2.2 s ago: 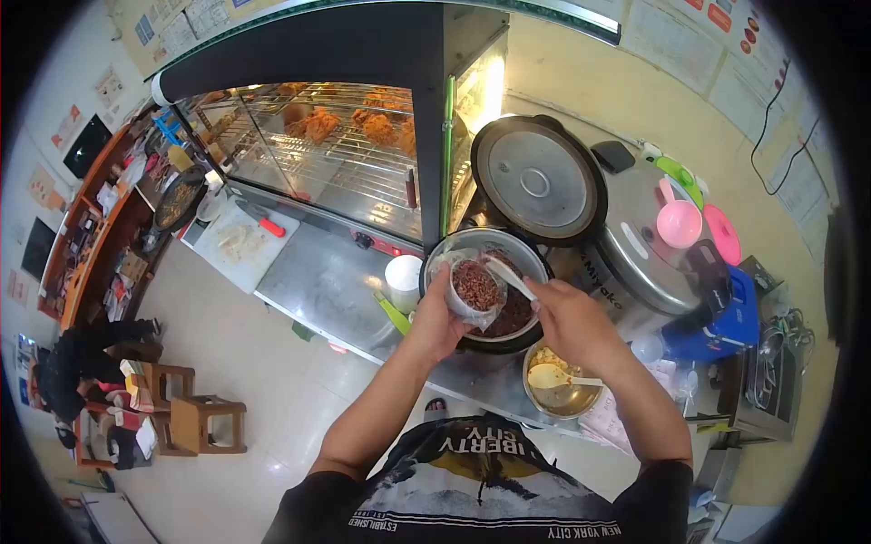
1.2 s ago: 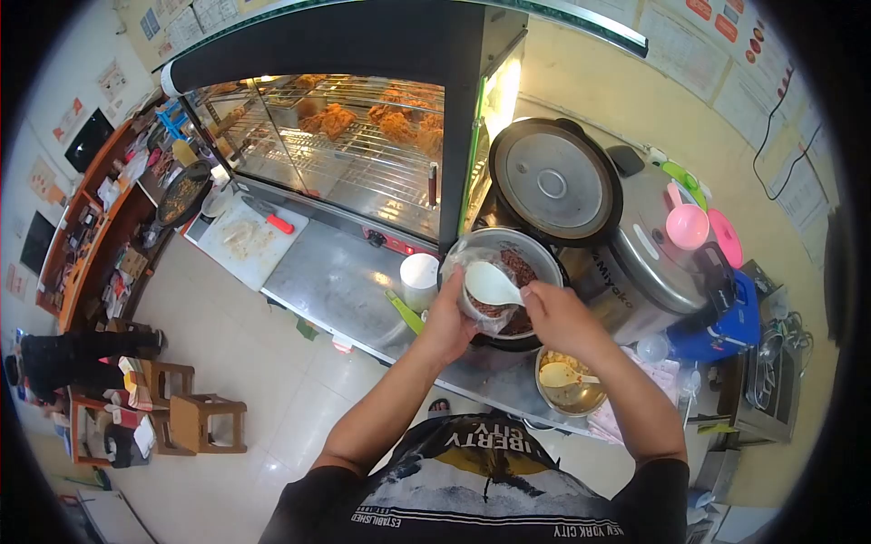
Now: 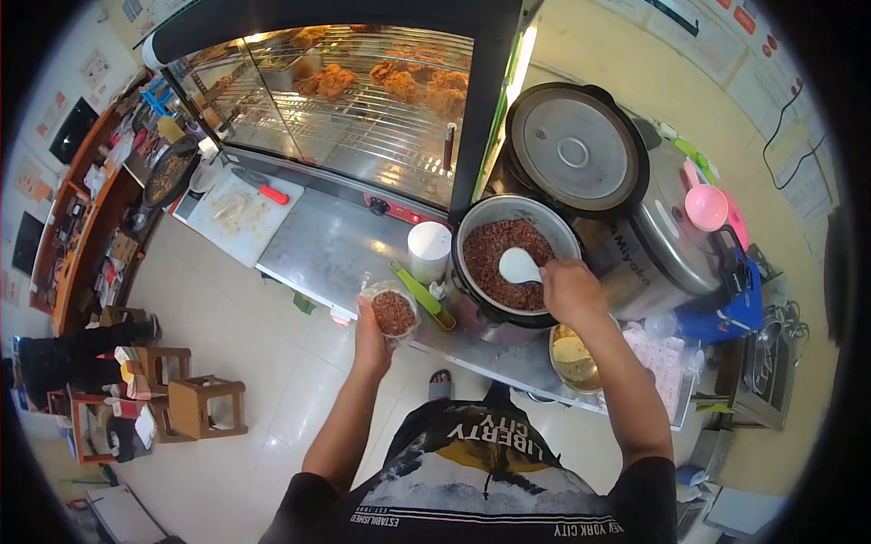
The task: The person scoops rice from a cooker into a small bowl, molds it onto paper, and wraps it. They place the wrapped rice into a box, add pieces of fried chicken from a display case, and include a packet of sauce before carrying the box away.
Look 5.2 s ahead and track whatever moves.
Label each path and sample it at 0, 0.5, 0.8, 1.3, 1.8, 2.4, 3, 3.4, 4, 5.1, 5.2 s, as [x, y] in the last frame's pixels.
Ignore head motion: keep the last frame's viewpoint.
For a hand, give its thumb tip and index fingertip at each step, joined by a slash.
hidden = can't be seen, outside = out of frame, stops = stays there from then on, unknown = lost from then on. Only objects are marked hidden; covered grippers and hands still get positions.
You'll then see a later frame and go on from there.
small plastic-lined white bowl: [392, 314] [384, 299] [395, 293] stops
rice portion in pink-printed paper: [655, 364] [655, 364] [655, 364] [662, 385] [668, 387] [671, 391] [674, 392] [673, 392] [661, 392] [671, 385] [668, 388]
left hand: [360, 298]/[395, 296] [356, 282]/[358, 296] [447, 334]/[436, 349] [636, 411]/[631, 389] [620, 421]/[620, 397] [625, 408]/[624, 405] [637, 411]/[635, 404] [627, 407]/[626, 404] [629, 386]/[620, 388] [639, 419]/[652, 397] [627, 413]/[637, 392]
right hand: [548, 271]/[552, 275] [608, 372]/[601, 371] [635, 419]/[630, 428] [658, 402]/[661, 388] [655, 419]/[659, 409] [656, 427]/[657, 421] [655, 419]/[661, 416] [658, 418]/[661, 412] [661, 395]/[659, 399] [660, 402]/[656, 397] [658, 409]/[655, 400]

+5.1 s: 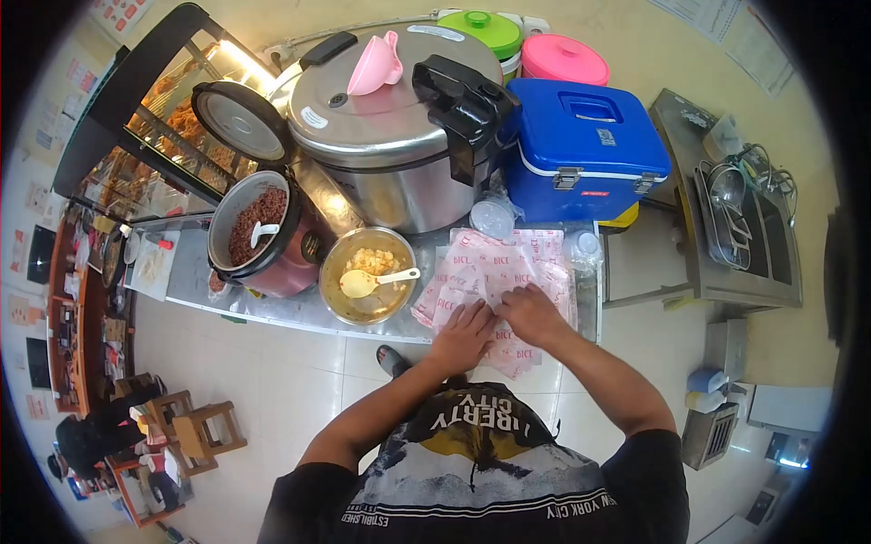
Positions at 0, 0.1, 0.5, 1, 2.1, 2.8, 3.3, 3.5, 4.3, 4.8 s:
rice portion in pink-printed paper: [483, 294] [487, 299] [485, 303] [492, 312] [494, 310] [482, 294] [399, 316] [306, 323] [228, 300] [204, 292]
left hand: [490, 345]/[496, 313] [474, 339]/[482, 311] [440, 299]/[447, 287] [467, 343]/[473, 327] [477, 327]/[472, 308] [479, 272]/[488, 280] [397, 326]/[400, 304] [309, 327]/[307, 309] [205, 283]/[187, 278] [219, 302]/[212, 285]
right hand: [509, 318]/[503, 312] [511, 327]/[502, 316] [513, 332]/[504, 317] [517, 342]/[516, 325] [512, 319]/[515, 309] [491, 311]/[493, 295] [399, 304]/[410, 287] [331, 319]/[336, 298] [462, 316]/[469, 322] [428, 342]/[434, 342]

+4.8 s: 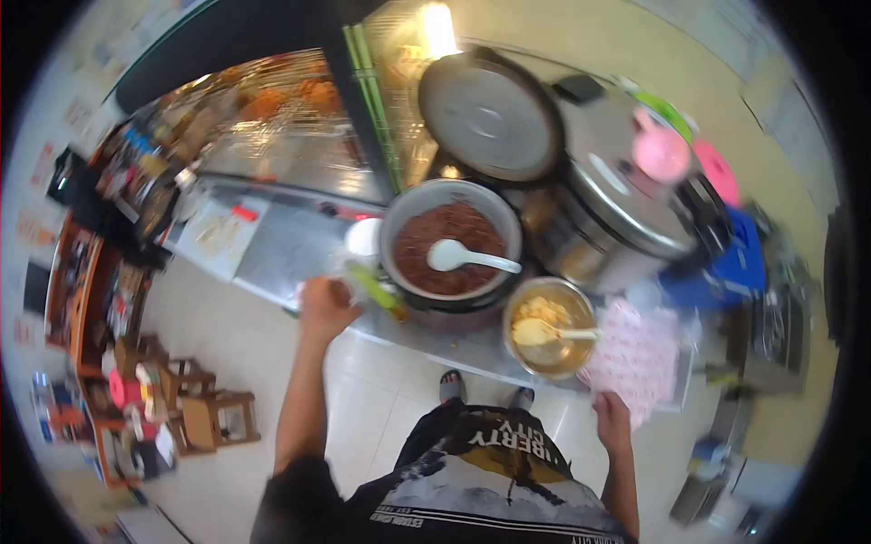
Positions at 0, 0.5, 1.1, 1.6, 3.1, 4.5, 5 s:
small plastic-lined white bowl: [340, 288] [637, 390] [630, 359] [628, 356] [681, 364] stops
rice portion in pink-printed paper: [633, 356] [633, 356] [633, 356] [633, 356] [633, 374] [634, 367] [633, 378]
left hand: [358, 320]/[344, 293] [628, 414]/[648, 363] [600, 414]/[608, 403] [599, 414]/[606, 405] [604, 359]/[599, 355] [605, 379]/[608, 361] [605, 383]/[607, 376]
right hand: [601, 398]/[599, 397] [651, 372]/[624, 365] [620, 375]/[634, 344] [628, 377]/[633, 343] [653, 381]/[651, 388] [645, 397]/[643, 388] [637, 402]/[641, 393]

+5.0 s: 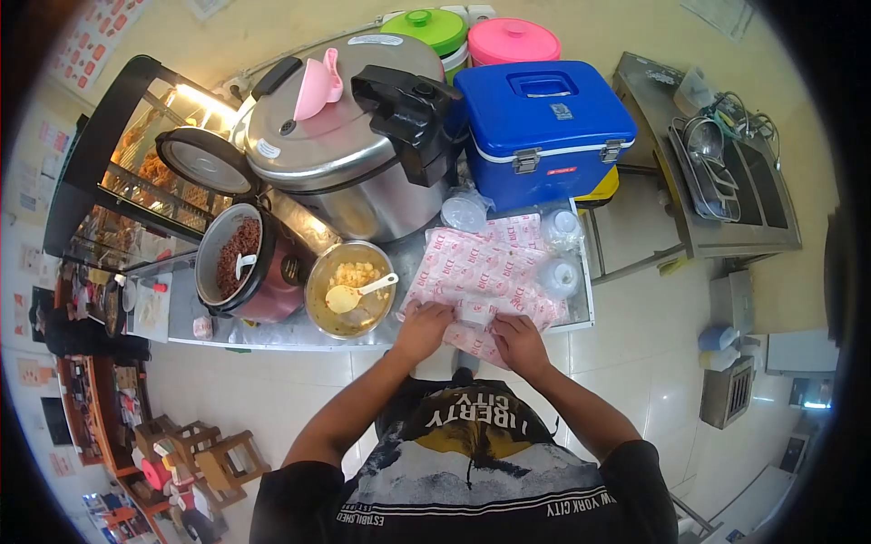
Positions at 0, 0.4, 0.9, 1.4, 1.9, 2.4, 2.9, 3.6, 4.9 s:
small plastic-lined white bowl: [558, 279] [558, 279] [558, 279] [558, 279] [558, 279] [558, 279] [557, 262] [567, 306] [205, 333]
rice portion in pink-printed paper: [474, 311] [476, 305] [475, 309] [474, 299] [401, 330] [228, 334] [220, 326] [206, 330] [207, 330]
left hand: [448, 325]/[448, 317] [454, 283]/[454, 275] [453, 325]/[452, 307] [473, 290]/[466, 303] [387, 348]/[391, 326] [209, 336]/[213, 338] [212, 324]/[200, 321] [199, 333]/[178, 329] [196, 333]/[204, 316]
right hand: [495, 337]/[497, 325] [498, 306]/[506, 290] [496, 324]/[500, 315] [483, 317]/[488, 310] [386, 327]/[402, 310] [387, 307]/[391, 305] [527, 262]/[573, 253] [558, 298]/[578, 290] [238, 250]/[244, 245]

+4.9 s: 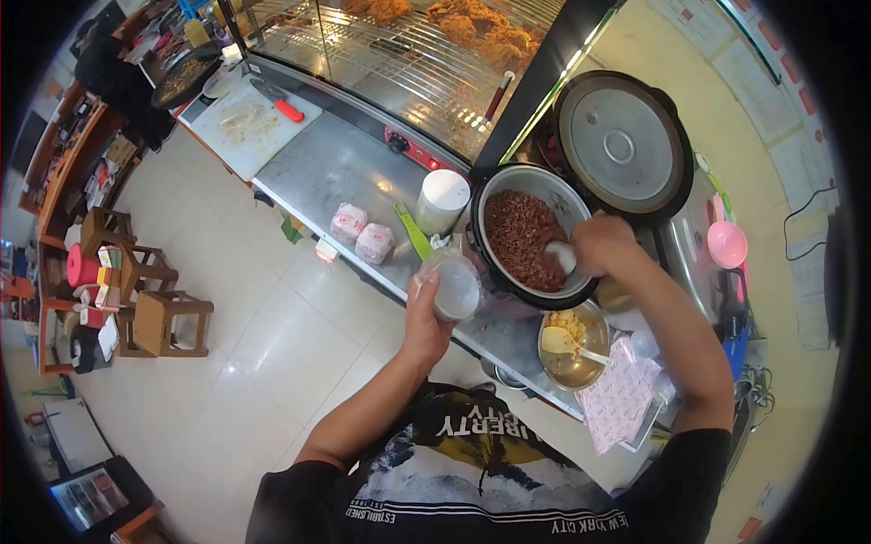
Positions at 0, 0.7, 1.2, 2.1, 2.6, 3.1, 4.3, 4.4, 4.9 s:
white rice paddle: [562, 254] [551, 268] [534, 262] [580, 189] [567, 198] [512, 246] [558, 204] [549, 199] [573, 195]
small plastic-lined white bowl: [452, 288] [455, 278] [448, 267] [516, 205] [484, 212] [447, 275] [534, 224] [544, 213] [545, 214]
left hand: [432, 274]/[450, 257] [435, 257]/[444, 249] [430, 247]/[446, 241] [496, 182]/[508, 172] [436, 189]/[483, 180] [438, 262]/[450, 250] [498, 188]/[527, 184] [509, 185]/[539, 181] [519, 177]/[548, 187]
right hand: [585, 257]/[586, 254] [573, 273]/[569, 270] [539, 269]/[535, 271] [610, 194]/[608, 196] [606, 220]/[595, 208] [529, 253]/[522, 253] [586, 241]/[579, 215] [580, 259]/[573, 218] [616, 245]/[597, 204]

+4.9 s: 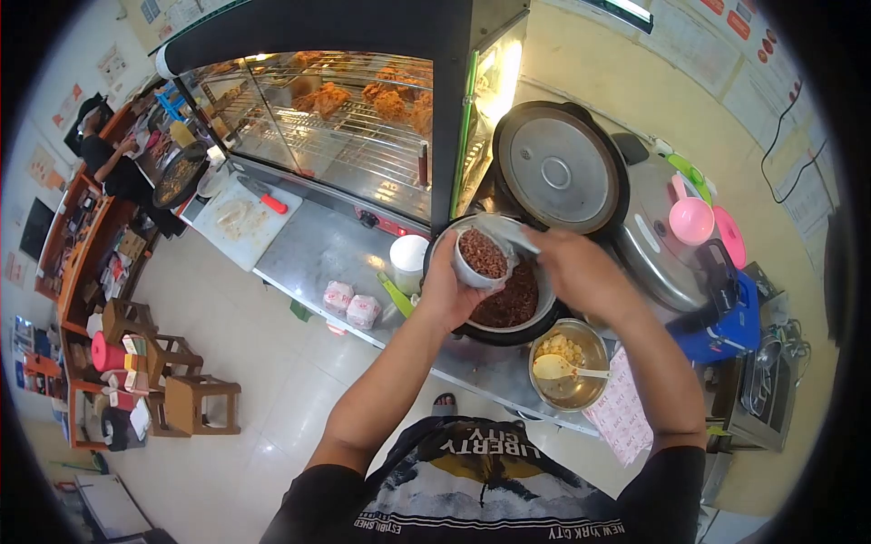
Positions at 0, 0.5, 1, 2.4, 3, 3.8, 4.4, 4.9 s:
white rice paddle: [508, 231] [490, 256] [501, 237] [486, 286] [474, 255] [492, 273] [505, 285] [505, 285]
small plastic-lined white bowl: [482, 257] [471, 259] [458, 267] [387, 280] [439, 266] [454, 314] [662, 405] [632, 396]
left hand: [452, 231]/[485, 231] [443, 233]/[478, 233] [433, 240]/[466, 237] [342, 274]/[384, 252] [397, 258]/[421, 237] [407, 299]/[455, 280] [608, 426]/[613, 405] [610, 428]/[614, 402]
right hand: [556, 266]/[529, 233] [514, 261]/[519, 270] [525, 241]/[532, 262] [508, 289]/[513, 291] [508, 286]/[503, 267] [515, 281]/[512, 263] [661, 404]/[662, 395] [626, 405]/[640, 380]

